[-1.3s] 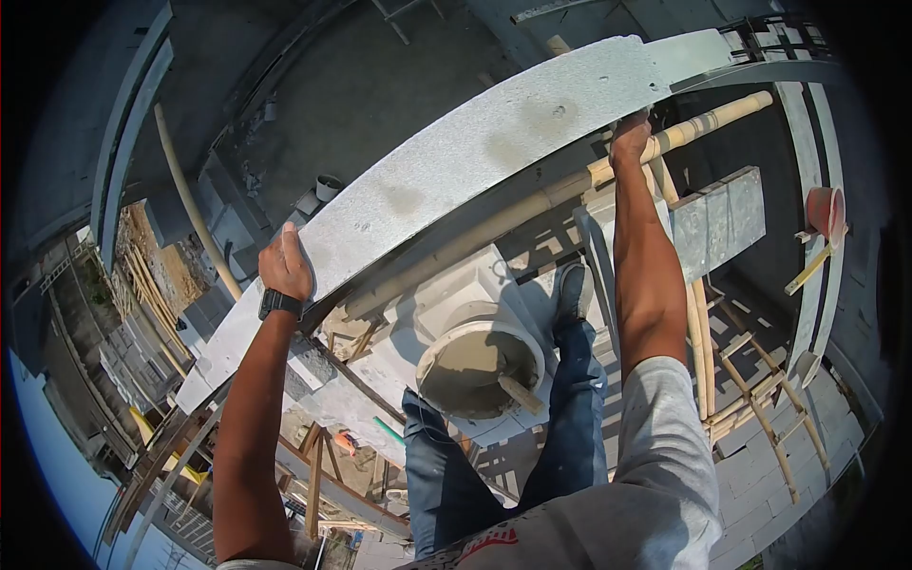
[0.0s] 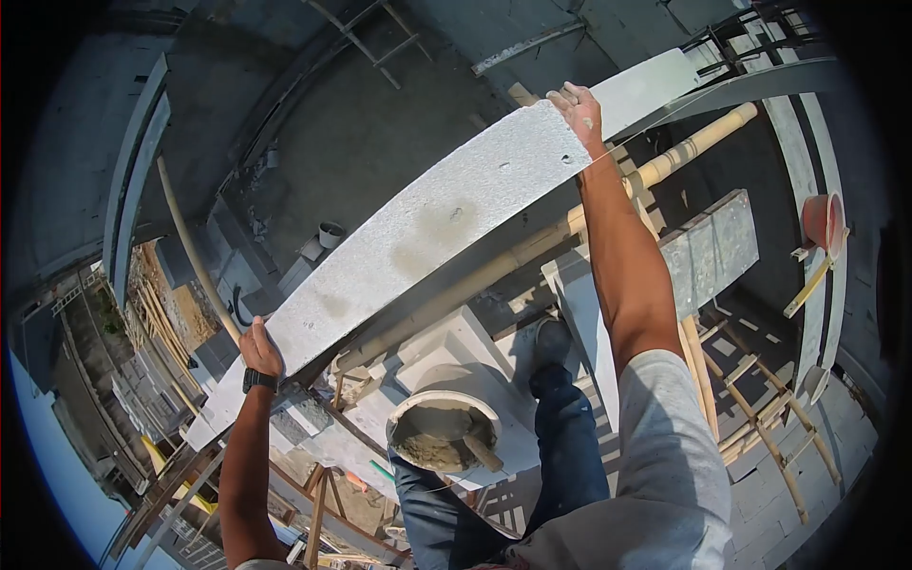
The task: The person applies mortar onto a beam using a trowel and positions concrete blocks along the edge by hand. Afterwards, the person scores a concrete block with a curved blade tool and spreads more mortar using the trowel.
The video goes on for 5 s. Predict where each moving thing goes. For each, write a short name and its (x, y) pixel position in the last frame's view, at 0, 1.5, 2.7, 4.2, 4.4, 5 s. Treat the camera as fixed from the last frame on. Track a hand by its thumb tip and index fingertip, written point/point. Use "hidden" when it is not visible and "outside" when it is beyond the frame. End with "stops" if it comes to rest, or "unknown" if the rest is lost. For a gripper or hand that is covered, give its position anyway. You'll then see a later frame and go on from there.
white concrete block with damp stains: (428, 228) (287, 322) (358, 275) (342, 271) (293, 313) (299, 328)
left hand: (257, 315)/(266, 329) (255, 322)/(272, 330) (257, 319)/(271, 322) (258, 321)/(274, 321) (255, 322)/(270, 326) (227, 358)/(227, 351)
right hand: (570, 79)/(574, 94) (209, 377)/(234, 382) (654, 176)/(630, 171) (276, 300)/(297, 301) (255, 311)/(279, 317) (261, 306)/(283, 311)

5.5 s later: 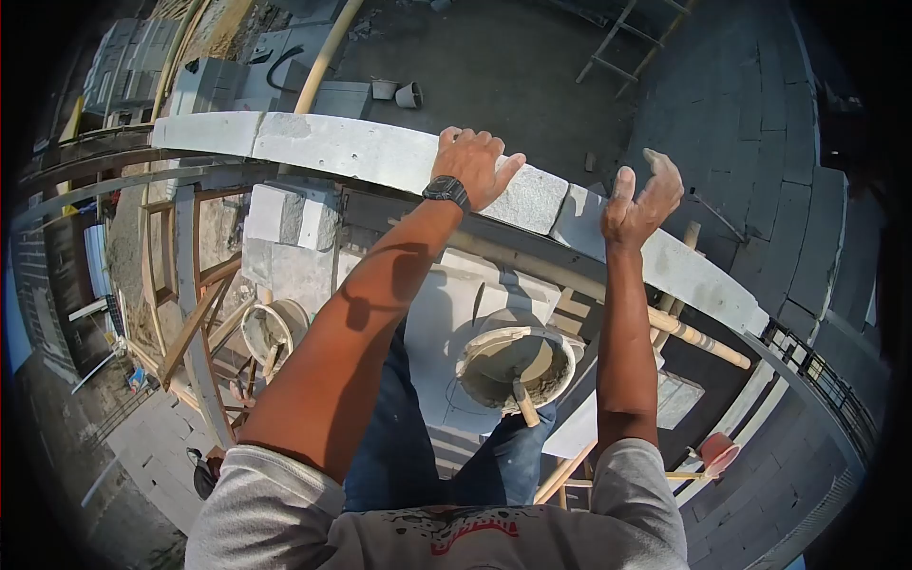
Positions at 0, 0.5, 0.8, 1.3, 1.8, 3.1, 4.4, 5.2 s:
white concrete block with damp stains: (670, 265) (657, 261) (663, 262) (666, 264) (676, 270) (703, 283) (691, 276) (693, 278)
left hand: (520, 159)/(494, 155) (516, 159)/(491, 151) (519, 162)/(495, 154) (521, 162)/(496, 153) (527, 170)/(503, 146) (714, 259)/(685, 243) (718, 261)/(690, 247) (717, 262)/(695, 250)
right hand: (626, 168)/(649, 152) (575, 165)/(588, 177) (583, 170)/(595, 184) (589, 170)/(598, 179) (595, 401)/(591, 400) (719, 337)/(710, 319) (720, 352)/(719, 358) (737, 263)/(734, 271)

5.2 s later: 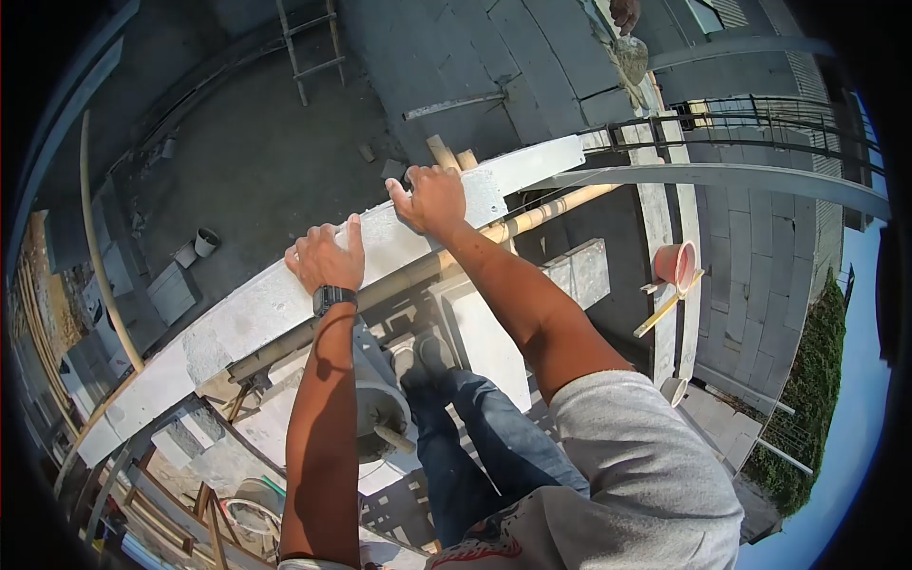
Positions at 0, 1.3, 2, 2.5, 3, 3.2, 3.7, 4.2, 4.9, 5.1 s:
white concrete block with damp stains: (373, 245) (316, 263) (298, 274) stops
curved sickle blade tool: hidden (289, 472) (289, 472) (302, 437) (302, 436) (281, 457) (250, 481) (413, 395) (596, 301) (592, 295)
left hand: (355, 221)/(333, 234) (346, 236)/(329, 239) (307, 468)/(304, 467) (300, 451)/(297, 449) (301, 458)/(299, 457) (296, 476)/(296, 476) (289, 490)/(295, 490) (446, 446)/(452, 447) (582, 376)/(573, 356) (589, 375)/(581, 353)
right hand: (392, 184)/(413, 185) (395, 185)/(410, 170) (419, 159)/(419, 141) (430, 144)/(426, 120) (444, 142)/(439, 118) (439, 140)/(434, 124) (390, 181)/(409, 175) (467, 302)/(472, 289) (562, 354)/(554, 359) (569, 339)/(566, 349)

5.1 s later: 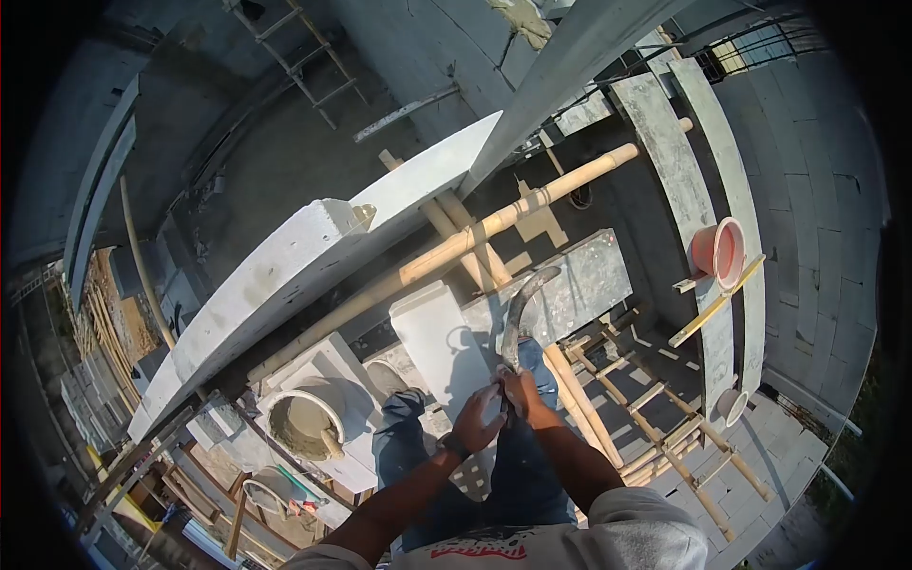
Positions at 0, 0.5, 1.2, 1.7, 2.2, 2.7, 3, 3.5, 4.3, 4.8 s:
clean white concrete block: (447, 368) (462, 369) (470, 358) (502, 352) (484, 338) (479, 338) (472, 298) (459, 253) stops
curved sickle blade tool: (513, 313) (469, 272) (430, 265) (538, 261) (565, 252) (579, 253) (607, 244) (616, 197) stops
left hand: (501, 415)/(492, 387) (453, 433)/(464, 439) (459, 434)/(470, 427) (431, 405)/(433, 422) (409, 377)/(412, 380) (404, 371)/(408, 377) (378, 321)/(378, 331) (351, 276)/(359, 285) (352, 273)/(352, 284) (353, 272)/(352, 286)
right hand: (499, 366)/(495, 377) (470, 313)/(483, 322) (447, 299)/(457, 293) (545, 287)/(546, 288) (543, 265)/(549, 275) (556, 271)/(558, 280) (580, 245)/(575, 249) (575, 191)/(569, 197) stops

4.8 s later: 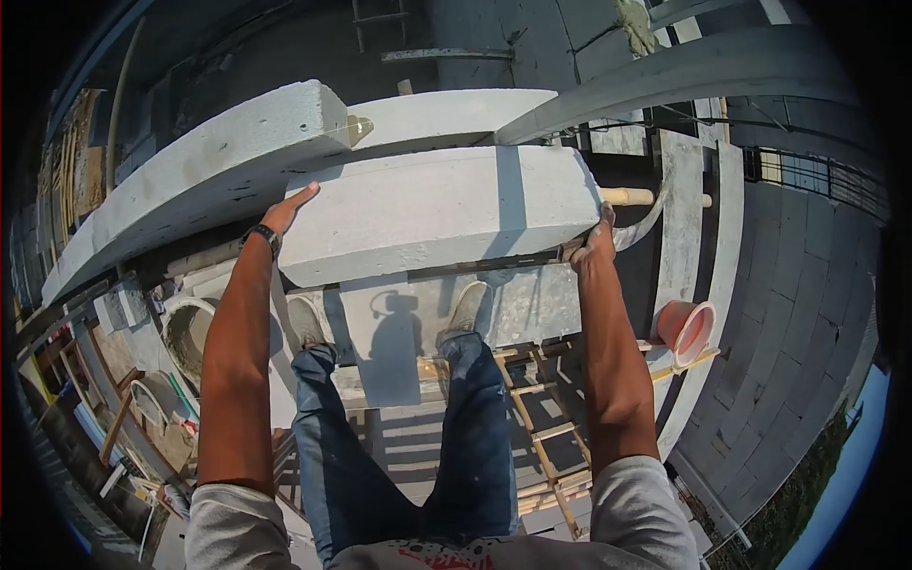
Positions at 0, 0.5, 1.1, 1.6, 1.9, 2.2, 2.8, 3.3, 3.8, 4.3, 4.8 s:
clean white concrete block: (439, 211) (443, 210) (442, 211) (424, 208) (428, 214) (433, 262) (484, 308) (520, 284) (512, 282) stops
curved sickle blade tool: (644, 225) (646, 222) (645, 218) (640, 219) (637, 228) (616, 294) (567, 400) (583, 369) (549, 317) (519, 252) (524, 251)
left hand: (316, 187)/(308, 203) (317, 188)/(308, 205) (315, 188)/(312, 207) (315, 192)/(310, 213) (315, 198)/(305, 214) (324, 232)/(312, 243) (444, 244)/(425, 228) (494, 236)/(488, 221) (489, 239)/(473, 212) stops
right hand: (608, 203)/(591, 204) (605, 199)/(588, 202) (603, 200)/(589, 205) (601, 199)/(586, 199) (601, 211)/(586, 212) (584, 283)/(564, 278) (553, 385)/(542, 375) (570, 353)/(563, 345) (514, 319)/(506, 323) (494, 282)/(497, 285) (497, 278)/(498, 283)

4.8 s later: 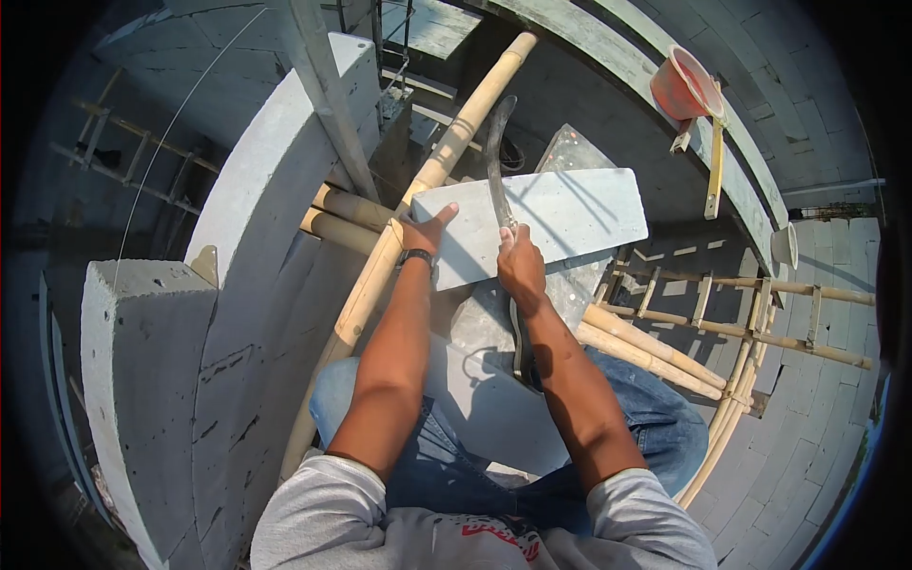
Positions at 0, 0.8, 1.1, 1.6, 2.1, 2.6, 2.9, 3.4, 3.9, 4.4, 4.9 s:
curved sickle blade tool: (496, 174) (535, 200) (526, 194) (495, 192) (525, 209) (521, 226) (513, 210) (495, 175) (535, 200) (520, 216) (497, 197)
right hand: (508, 230)/(515, 234) (517, 279)/(524, 283) (516, 270)/(526, 273) (502, 249)/(514, 252) (515, 283)/(523, 285) (520, 296)/(531, 300) (517, 276)/(528, 282) (508, 230)/(518, 238) (514, 275)/(523, 280) (524, 285)/(534, 288) (507, 255)/(518, 261)

